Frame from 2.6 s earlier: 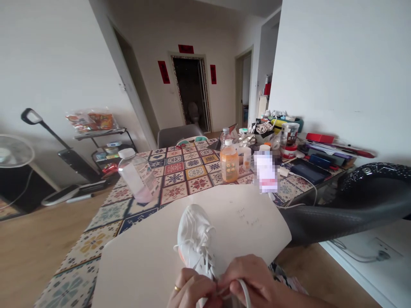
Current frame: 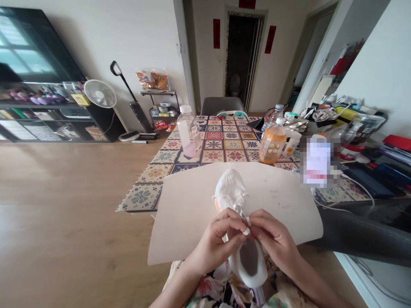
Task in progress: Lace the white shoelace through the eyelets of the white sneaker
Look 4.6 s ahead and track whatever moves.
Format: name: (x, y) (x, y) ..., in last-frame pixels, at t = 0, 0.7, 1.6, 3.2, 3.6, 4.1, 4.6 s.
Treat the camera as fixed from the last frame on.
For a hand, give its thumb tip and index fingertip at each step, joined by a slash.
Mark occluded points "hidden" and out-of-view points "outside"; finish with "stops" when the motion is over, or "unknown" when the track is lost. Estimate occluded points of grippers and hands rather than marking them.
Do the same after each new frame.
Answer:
white shoelace: (247, 229) (248, 230) (243, 222) (247, 236) (246, 238) (249, 239) (250, 233)
left hand: (246, 237)/(249, 240) (248, 236)/(246, 228) (244, 231)/(247, 232) (239, 244)/(243, 237) (234, 247)/(239, 244) (246, 249)/(239, 250) (158, 248)/(166, 262)
right hand: (251, 227)/(244, 234) (250, 233)/(247, 238) (246, 239)/(242, 235) outside/(283, 306) (255, 241)/(247, 241) (258, 250)/(258, 250) (309, 222)/(302, 233)

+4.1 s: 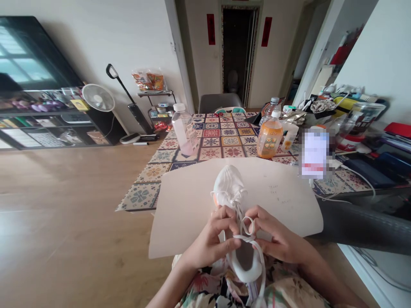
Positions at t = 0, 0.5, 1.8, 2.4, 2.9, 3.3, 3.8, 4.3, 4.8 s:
white shoelace: (245, 233) (242, 227) (245, 238) (244, 232) (243, 233) (246, 233) (241, 225) stops
left hand: (241, 243)/(236, 244) (149, 245)/(159, 257) (251, 251)/(246, 252) (254, 255)/(254, 262) (250, 245)/(250, 253) (236, 230)/(235, 229) (190, 199)/(187, 189) (220, 222)/(219, 226) (222, 242)/(221, 247)
right hand: (254, 243)/(254, 243) (303, 214)/(297, 225) (253, 254)/(245, 248) (261, 231)/(267, 218) (253, 243)/(247, 245) (262, 238)/(256, 243) (298, 215)/(294, 226) (255, 226)/(260, 232) (271, 238)/(268, 241)

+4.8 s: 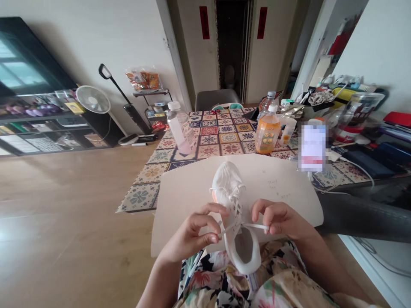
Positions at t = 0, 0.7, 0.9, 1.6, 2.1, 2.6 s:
left hand: (221, 240)/(220, 244) (244, 225)/(238, 214) (241, 221)/(238, 221) (241, 223)/(240, 222) (240, 220)/(237, 227) (234, 209)/(230, 219)
right hand: (270, 234)/(267, 237) (241, 220)/(243, 222) (242, 224)/(243, 224) (243, 220)/(240, 222) (242, 225)/(240, 225) (248, 246)/(254, 256)

